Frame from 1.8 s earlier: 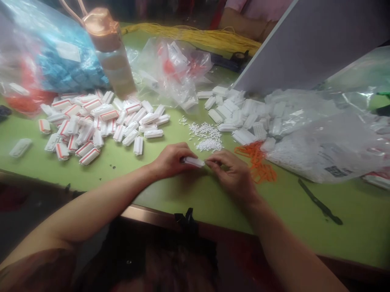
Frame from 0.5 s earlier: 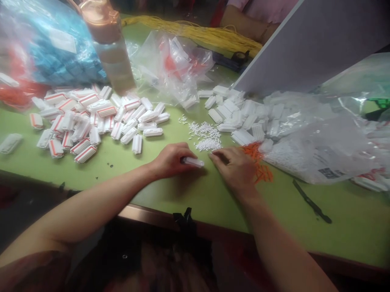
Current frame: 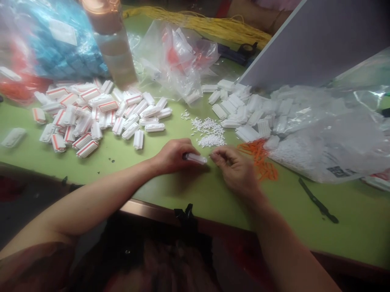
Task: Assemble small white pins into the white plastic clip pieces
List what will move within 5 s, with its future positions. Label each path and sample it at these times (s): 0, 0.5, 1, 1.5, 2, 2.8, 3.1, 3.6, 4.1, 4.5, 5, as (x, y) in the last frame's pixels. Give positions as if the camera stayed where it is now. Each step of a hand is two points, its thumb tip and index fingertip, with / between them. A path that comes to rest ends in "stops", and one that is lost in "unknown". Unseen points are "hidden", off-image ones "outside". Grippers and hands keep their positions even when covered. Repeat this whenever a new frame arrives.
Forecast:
right hand: (213, 154)/(212, 157) (204, 158)/(203, 159) (210, 159)/(205, 158) (215, 151)/(209, 140) (232, 147)/(228, 148) (207, 154)/(207, 158) (203, 154)/(204, 158) (211, 153)/(206, 156) (209, 159)/(205, 156) (207, 153)/(207, 155) (203, 157)/(201, 158)

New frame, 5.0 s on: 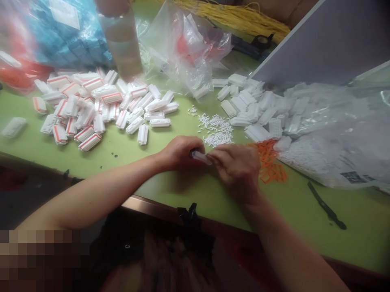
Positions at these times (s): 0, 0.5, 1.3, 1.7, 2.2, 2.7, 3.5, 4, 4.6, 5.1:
left hand: (208, 164)/(198, 157) (206, 163)/(197, 158) (209, 164)/(198, 156) (208, 164)/(199, 156) (209, 164)/(198, 157) (209, 164)/(203, 150) (208, 165)/(201, 153) (210, 166)/(200, 161) (205, 164)/(203, 159) (207, 165)/(206, 150)
right hand: (210, 155)/(207, 157) (212, 159)/(208, 160) (225, 146)/(224, 148) (223, 148)/(224, 152) (216, 153)/(216, 156) (212, 154)/(210, 158) (225, 153)/(217, 151) (218, 150)/(218, 151) (219, 151)/(220, 152) (211, 156)/(210, 158)

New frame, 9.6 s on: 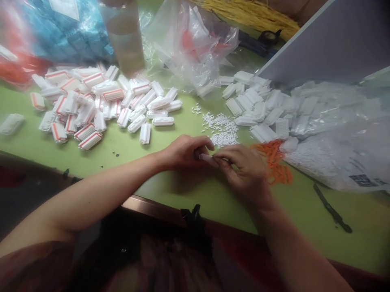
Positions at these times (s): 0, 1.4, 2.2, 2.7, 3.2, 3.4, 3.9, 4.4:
white plastic clip piece: (207, 159) (210, 151) (205, 154) (203, 154) (211, 158) (211, 156) (207, 156) (204, 153)
left hand: (211, 165)/(209, 153) (208, 155)/(206, 149) (209, 161)/(211, 146) (208, 161)/(211, 148) (207, 161)/(209, 151) (207, 162)/(209, 151) (208, 161)/(205, 155) (209, 160)/(201, 155)
right hand: (216, 158)/(214, 160) (238, 145)/(236, 147) (212, 152)/(210, 152) (210, 158)/(204, 152) (221, 149)/(219, 148) (220, 146)/(220, 149) (212, 152)/(211, 153) (210, 154)/(208, 154)

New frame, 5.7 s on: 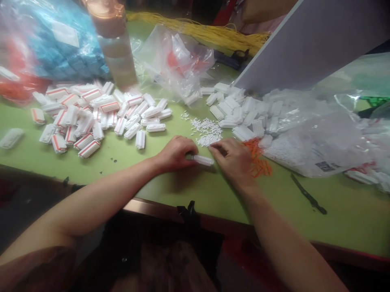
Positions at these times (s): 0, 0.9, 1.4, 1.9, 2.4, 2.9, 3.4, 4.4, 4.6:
white plastic clip piece: (203, 161) (199, 155) (197, 155) (200, 157) (200, 157) (198, 156) (200, 156) stops
right hand: (209, 147)/(211, 147) (209, 153)/(208, 154) (207, 158)/(206, 156) (212, 146)/(213, 150) (211, 156)/(210, 157) (208, 159)/(206, 157) (209, 157)/(206, 153) (208, 156)/(208, 157) (209, 157)/(208, 157)

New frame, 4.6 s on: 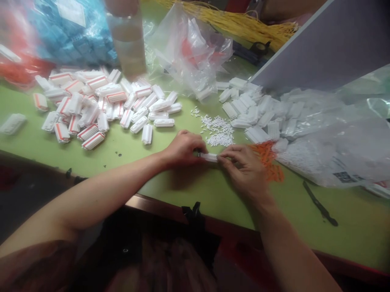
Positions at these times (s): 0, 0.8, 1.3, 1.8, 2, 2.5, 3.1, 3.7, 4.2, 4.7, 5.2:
right hand: (219, 158)/(217, 157) (220, 147)/(217, 147) (223, 147)/(222, 149) (221, 154)/(220, 156) (218, 156)/(217, 158) (217, 164)/(213, 160) (218, 148)/(218, 152) (216, 156)/(216, 158) (220, 150)/(218, 154) (217, 151)/(216, 154) (218, 148)/(217, 150)

